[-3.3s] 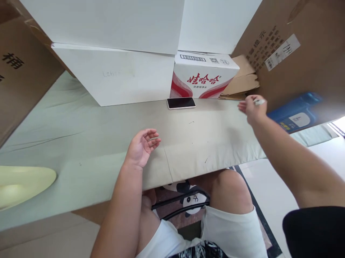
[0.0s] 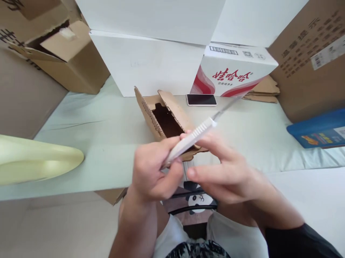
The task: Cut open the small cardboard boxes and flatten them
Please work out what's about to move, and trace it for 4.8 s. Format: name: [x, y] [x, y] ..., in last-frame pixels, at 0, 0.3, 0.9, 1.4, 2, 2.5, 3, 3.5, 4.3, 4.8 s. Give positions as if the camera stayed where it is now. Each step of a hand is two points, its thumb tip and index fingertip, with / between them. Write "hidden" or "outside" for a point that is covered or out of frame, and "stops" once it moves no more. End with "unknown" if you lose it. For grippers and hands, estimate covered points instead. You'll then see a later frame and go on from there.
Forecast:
white utility knife: [198, 133] [219, 148] [230, 133] [240, 143] [218, 142] [218, 130] [240, 132] [238, 135] [241, 135] [234, 134]
small cardboard box with torn flap: [168, 123] [168, 123] [166, 112] [197, 125] [194, 120] [177, 113] [199, 113] [203, 126] stops
left hand: [177, 157]/[187, 147] [192, 167]/[202, 150] [184, 147]/[181, 147] [210, 161]/[198, 155] [196, 148]/[197, 138] [177, 145]/[175, 133] [166, 132]/[173, 133] [187, 153]/[185, 132] [208, 164]/[206, 142] [208, 164]/[207, 142]
right hand: [202, 171]/[184, 175] [212, 145]/[207, 149] [213, 128]/[220, 127] [218, 167]/[224, 147] [198, 158]/[211, 138] [204, 129]/[209, 126] [226, 135]/[226, 125] [217, 130]/[221, 130] [219, 123]/[215, 123] [214, 123]/[211, 124]

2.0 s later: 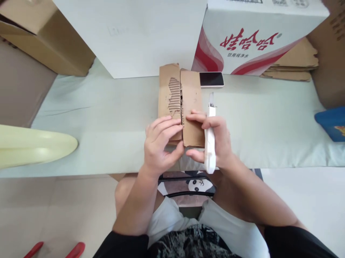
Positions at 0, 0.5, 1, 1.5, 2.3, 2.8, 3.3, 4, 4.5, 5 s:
white utility knife: [210, 135] [216, 119] [240, 123] [236, 127] [241, 127] [232, 125] [234, 127] [241, 132] [213, 131] [210, 117]
small cardboard box with torn flap: [181, 106] [160, 97] [190, 96] [192, 114] [192, 115] [192, 115] [192, 116] [190, 112] [165, 103] [154, 96]
left hand: [184, 140]/[184, 129] [162, 136]/[158, 122] [151, 121]/[163, 121] [172, 147]/[173, 121] [198, 159]/[197, 133] [198, 158]/[197, 134] [198, 158]/[197, 134] [188, 159]/[175, 124] [142, 136]/[110, 125] [131, 128]/[128, 129]
right hand: [184, 153]/[201, 130] [198, 117]/[207, 113] [218, 127]/[223, 113] [208, 120]/[216, 119] [212, 111]/[210, 110] [207, 109]/[204, 111] [206, 113]/[203, 117] [218, 124]/[214, 116] [186, 136]/[200, 126] [196, 116]/[204, 111]

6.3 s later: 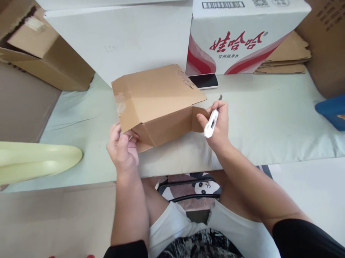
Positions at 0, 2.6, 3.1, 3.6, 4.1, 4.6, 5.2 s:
white utility knife: [213, 120] hidden hidden hidden [238, 121] [317, 92] outside
small cardboard box with torn flap: [159, 106] [158, 133] [155, 126] [146, 122] [139, 119] [193, 130] outside
left hand: [122, 135]/[128, 127] [142, 127]/[133, 123] [146, 124]/[138, 125] [136, 123]/[129, 119] [111, 125]/[109, 124] [153, 128]/[151, 123] [158, 131]/[160, 132]

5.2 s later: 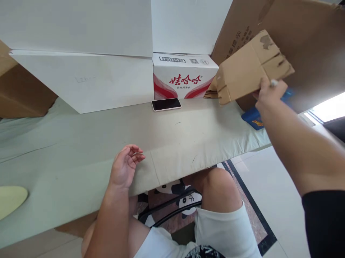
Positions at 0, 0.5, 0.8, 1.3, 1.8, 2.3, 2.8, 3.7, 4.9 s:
white utility knife: [274, 83] [191, 130] [131, 142] [70, 161] [38, 179] outside [47, 127] [31, 117] [166, 125]
small cardboard box with torn flap: [251, 68] [217, 89] stops
small cardboard box with tape patches: [23, 90] [23, 90] [23, 90] [23, 90] outside [60, 141] [133, 144] [129, 133] [142, 149]
left hand: [132, 147]/[135, 149] [120, 149]/[126, 152] [130, 150]/[132, 149] [67, 163]/[75, 167] [47, 176]/[53, 175] [43, 191]/[36, 195] [91, 125]/[77, 136] [114, 144]/[92, 138] [152, 149]/[162, 138]
right hand: [258, 76]/[261, 77] [184, 129]/[185, 128] [137, 147]/[122, 141] [69, 128]/[60, 127] [9, 110]/outside [131, 149]/[115, 161] [186, 162]/[179, 176] [161, 154]/[159, 144] [162, 144]/[149, 131]

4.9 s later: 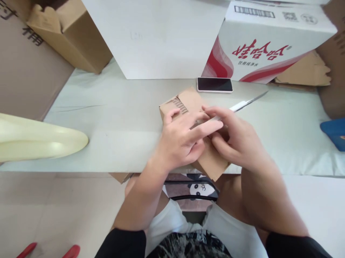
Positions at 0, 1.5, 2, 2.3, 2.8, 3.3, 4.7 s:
white utility knife: [232, 110] [236, 129] [317, 128] [269, 132] [266, 143] [251, 146] [288, 137]
small cardboard box with tape patches: [194, 133] [218, 130] [217, 131] [218, 131] [210, 133] [205, 133] [203, 126]
left hand: [200, 135]/[218, 126] [172, 115]/[168, 108] [197, 134]/[206, 128] [199, 135]/[207, 130] [192, 138]/[203, 132] [192, 138]/[202, 132] [180, 129]/[188, 125]
right hand: [214, 132]/[205, 112] [215, 139]/[222, 132] [303, 110]/[291, 125] [268, 112]/[243, 105] [225, 120]/[228, 120] [219, 133]/[223, 131] [280, 117]/[270, 116]

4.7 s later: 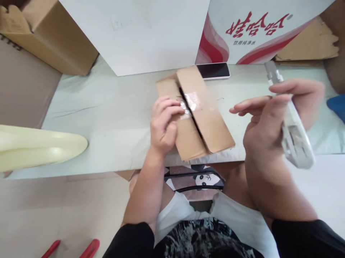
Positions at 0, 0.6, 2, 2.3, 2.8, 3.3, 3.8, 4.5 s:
white utility knife: [288, 115] [237, 107] [244, 104] [243, 104] [254, 105] [253, 103] [236, 110] [234, 112]
small cardboard box with tape patches: [195, 113] [172, 96] [182, 94] [182, 90] [176, 108] [173, 100] [171, 115] [162, 78]
left hand: [175, 120]/[183, 116] [155, 122]/[160, 114] [175, 117]/[159, 102] [169, 122]/[163, 113] unknown
right hand: [279, 93]/[267, 94] [219, 96]/[223, 101] [229, 93]/[233, 98] [225, 94]/[235, 97] [231, 99]/[240, 96] [231, 96]/[243, 94] [214, 109]/[227, 104] [210, 106]/[209, 110]

